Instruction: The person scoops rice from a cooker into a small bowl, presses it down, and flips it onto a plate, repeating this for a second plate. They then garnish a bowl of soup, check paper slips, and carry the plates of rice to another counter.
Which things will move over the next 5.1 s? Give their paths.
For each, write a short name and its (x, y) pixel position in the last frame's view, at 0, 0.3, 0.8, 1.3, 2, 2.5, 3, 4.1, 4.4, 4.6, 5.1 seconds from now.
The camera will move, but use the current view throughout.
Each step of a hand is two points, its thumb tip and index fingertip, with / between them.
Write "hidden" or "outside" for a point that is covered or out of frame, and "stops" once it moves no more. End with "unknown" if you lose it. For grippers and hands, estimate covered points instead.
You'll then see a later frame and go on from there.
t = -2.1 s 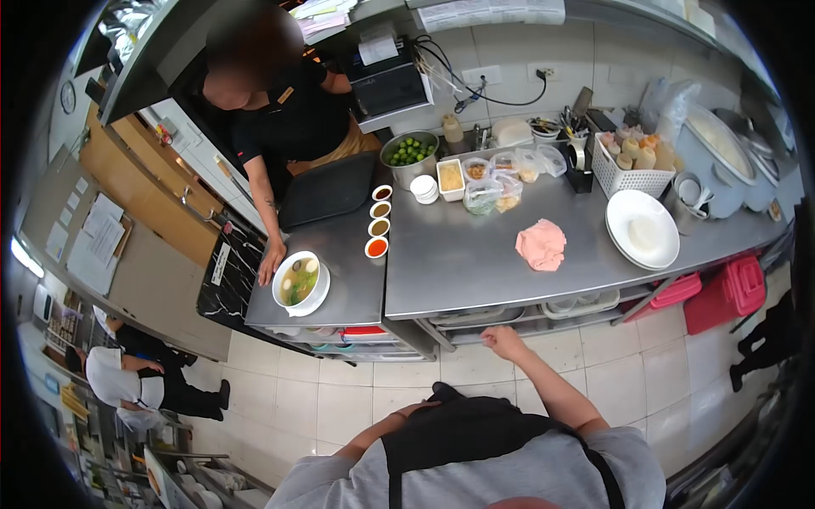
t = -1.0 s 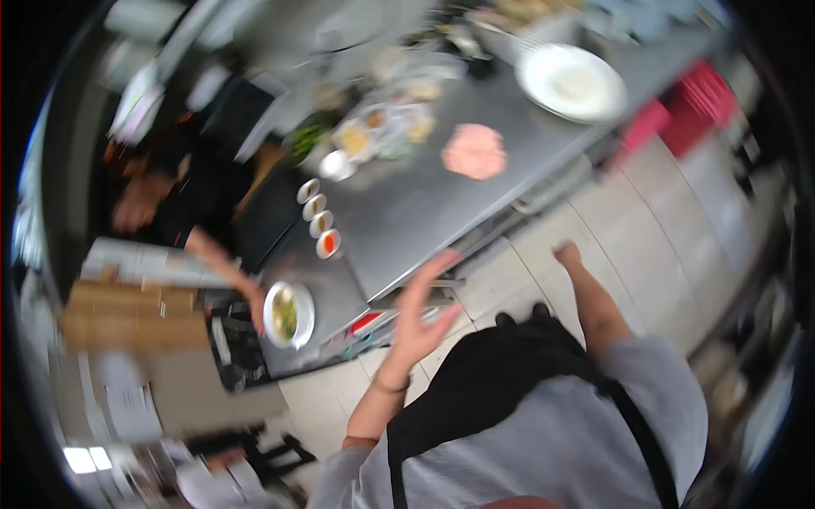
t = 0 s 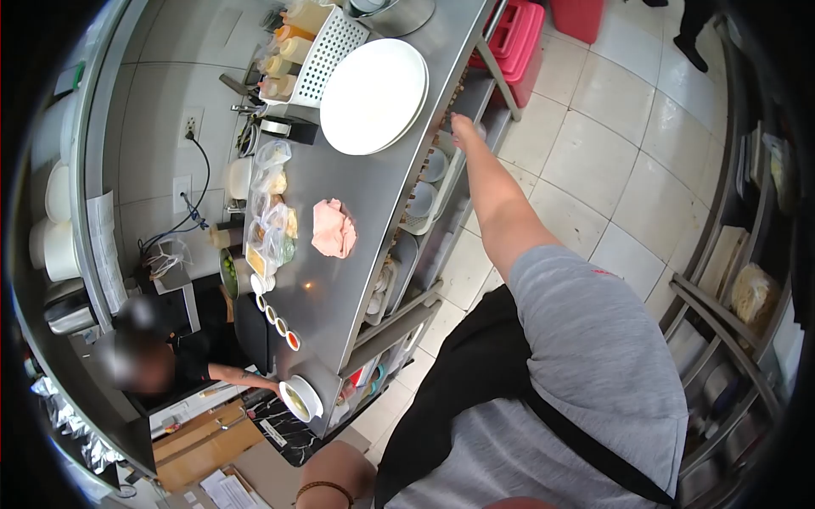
brown-handled soup spoon: hidden hidden hidden (335, 394) (265, 404) (198, 365) stops
printed paper slip: hidden hidden hidden hidden hidden hidden hidden (199, 304) (111, 247) (98, 214) (101, 209)
printed paper slip: hidden hidden hidden hidden hidden hidden hidden (178, 335) (187, 318) (201, 311) (210, 291)

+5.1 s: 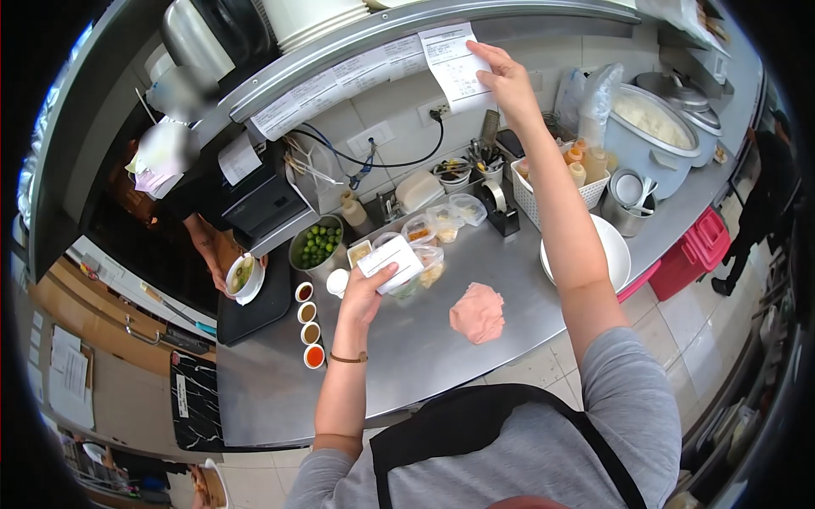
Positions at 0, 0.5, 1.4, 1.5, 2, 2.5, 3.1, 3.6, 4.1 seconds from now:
printed paper slip: (456, 66) (452, 47) stops
printed paper slip: (391, 263) (417, 259) (381, 276) (369, 282) (381, 317) (392, 313) (591, 307) (611, 334) (596, 346)
printed paper slip: hidden hidden (410, 339) (414, 313) hidden hidden (621, 325) hidden hidden
left hand: (394, 266)/(394, 251) (420, 259)/(418, 244) (377, 275)/(386, 264) (366, 286)/(375, 274) (376, 327)/(380, 317) (381, 318)/(390, 316) (577, 299)/(587, 279) (533, 284)/(531, 265) (324, 171)/(313, 155)
right hand: (481, 75)/(469, 45) (486, 71)/(484, 45) (423, 329)/(413, 326) (422, 312)/(415, 307) (391, 319)/(394, 316) (401, 312)/(407, 310) (624, 330)/(622, 320) (621, 337)/(617, 334) (606, 348)/(603, 345)

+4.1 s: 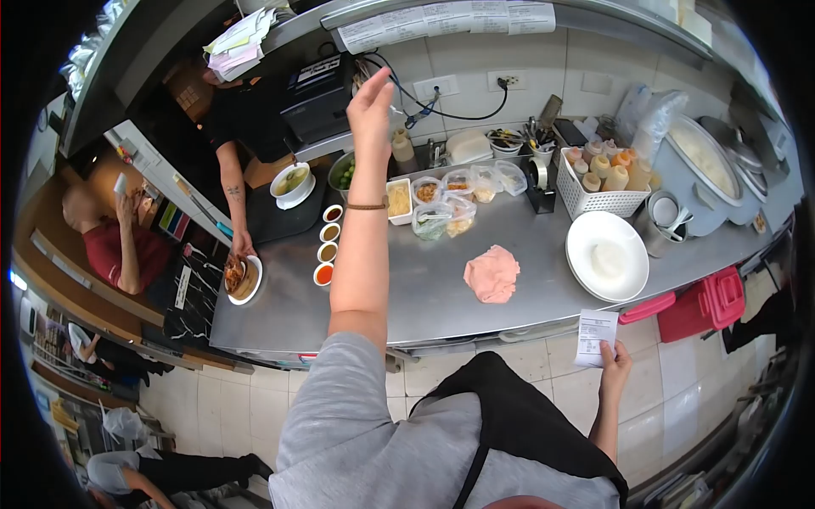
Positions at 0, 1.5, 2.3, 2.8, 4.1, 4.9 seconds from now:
printed paper slip: (596, 338) (578, 344) (652, 338) (715, 402) hidden hidden
left hand: (393, 87)/(387, 72) (437, 30)/(437, 26) (616, 323)/(615, 328) (707, 397)/(708, 398) unknown
right hand: (604, 343)/(603, 341) (586, 348)/(584, 350) (656, 347)/(657, 339) (717, 411)/(717, 405) unknown

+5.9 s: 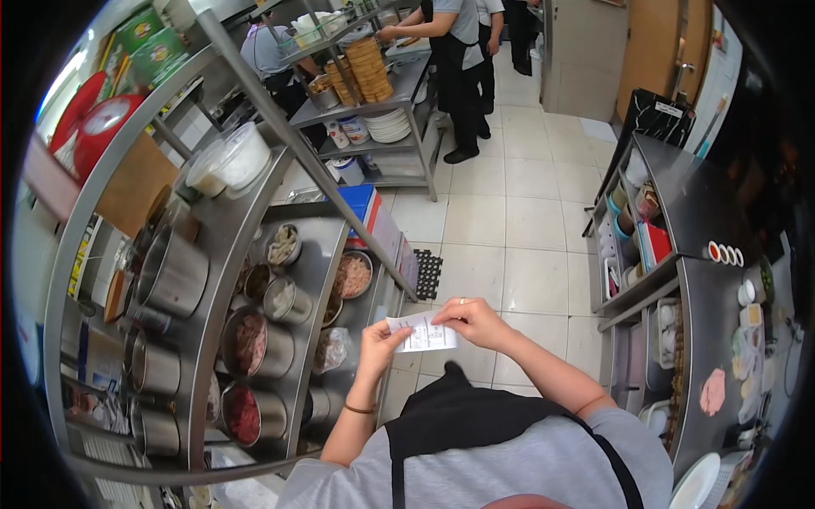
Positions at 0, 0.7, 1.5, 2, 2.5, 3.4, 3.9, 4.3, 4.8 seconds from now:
printed paper slip: (422, 332) (509, 134) (392, 28) outside outside hidden hidden hidden hidden
pink cloth: (713, 392) (713, 392) (713, 392) (713, 392) (713, 392) (713, 392) (713, 392) (713, 392) (722, 408)
left hand: (409, 330)/(410, 326) (444, 161)/(442, 157) (403, 210)/(402, 215) (388, 165)/(386, 171) (436, 167)/(439, 176) (547, 197)/(549, 201) (589, 264)/(590, 269) (655, 328)/(671, 332) (709, 417)/(718, 414)
right hand: (445, 323)/(434, 319) (522, 133)/(517, 130) (404, 31)/(399, 28) outside (399, 55)/(394, 53) (438, 49)/(440, 50) (464, 298)/(464, 302) (623, 399)/(626, 403) (459, 481)/(456, 480)

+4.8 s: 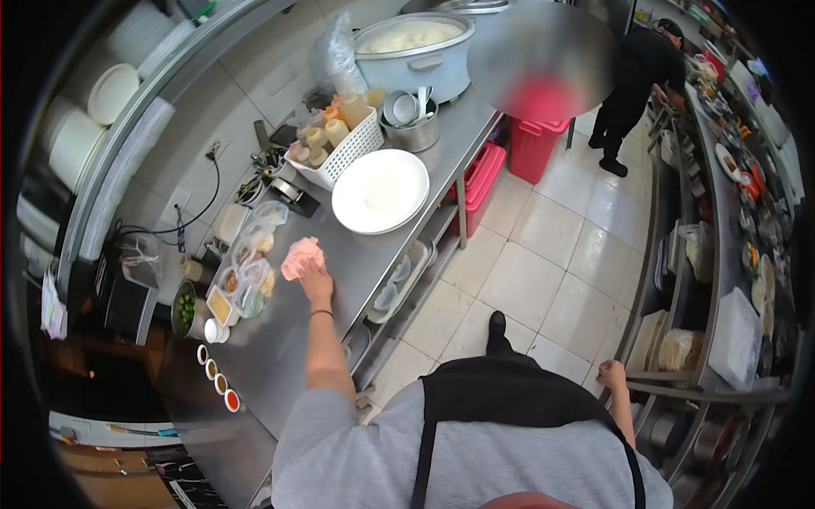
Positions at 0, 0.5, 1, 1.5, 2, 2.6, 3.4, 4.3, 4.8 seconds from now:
white plate with a mound of rice: (381, 191) (380, 191) (382, 196) (352, 209) (317, 306) (308, 293) stops
small metal bowl: (402, 108) (402, 108) (402, 108) (402, 108) (402, 108) (402, 108) (397, 105) (393, 101) (389, 99)
white rice paddle: (423, 101) (423, 101) (423, 101) (423, 101) (423, 101) (420, 100) (423, 91) (445, 35) (390, 29)
left hand: (324, 265)/(310, 255) (348, 214)/(338, 225) (351, 224)/(349, 227) (335, 247)/(319, 247) (329, 340)/(313, 351) (322, 185)/(315, 180) (384, 97)/(383, 92) (383, 100)/(376, 95) (399, 92)/(392, 99)
right hand: (601, 365)/(601, 365) (461, 167)/(461, 166) (420, 171)/(415, 163) (400, 139)/(388, 134) (414, 93)/(410, 93) (416, 115)/(422, 111) (431, 94)/(429, 96) (445, 37)/(444, 39) (394, 34)/(391, 36)

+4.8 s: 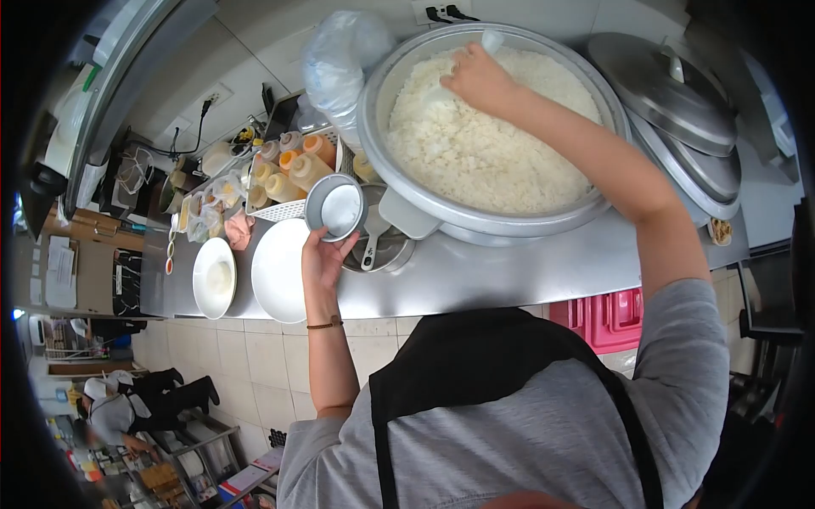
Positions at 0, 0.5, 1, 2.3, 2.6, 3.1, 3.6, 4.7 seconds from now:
small metal bowl: (336, 207) (339, 208) (344, 206) (457, 94) (412, 74) (372, 75) (373, 75) (454, 89)
white rice paddle: (466, 71) (484, 91) (482, 126) (505, 34) (500, 28) (461, 109) (459, 132) (492, 55)
left hand: (327, 227)/(334, 215) (326, 235)/(336, 220) (327, 230)/(338, 220) (434, 95)/(444, 98) (389, 85)/(399, 82) (373, 105)/(347, 93) (375, 105)/(343, 93) (432, 94)/(441, 97)
right hand: (467, 85)/(459, 84) (496, 88)/(463, 80) (488, 132)/(466, 128) (495, 44)/(477, 35) (515, 30)/(492, 15) (467, 121)/(467, 124) (462, 147)/(459, 149) (484, 63)/(476, 54)

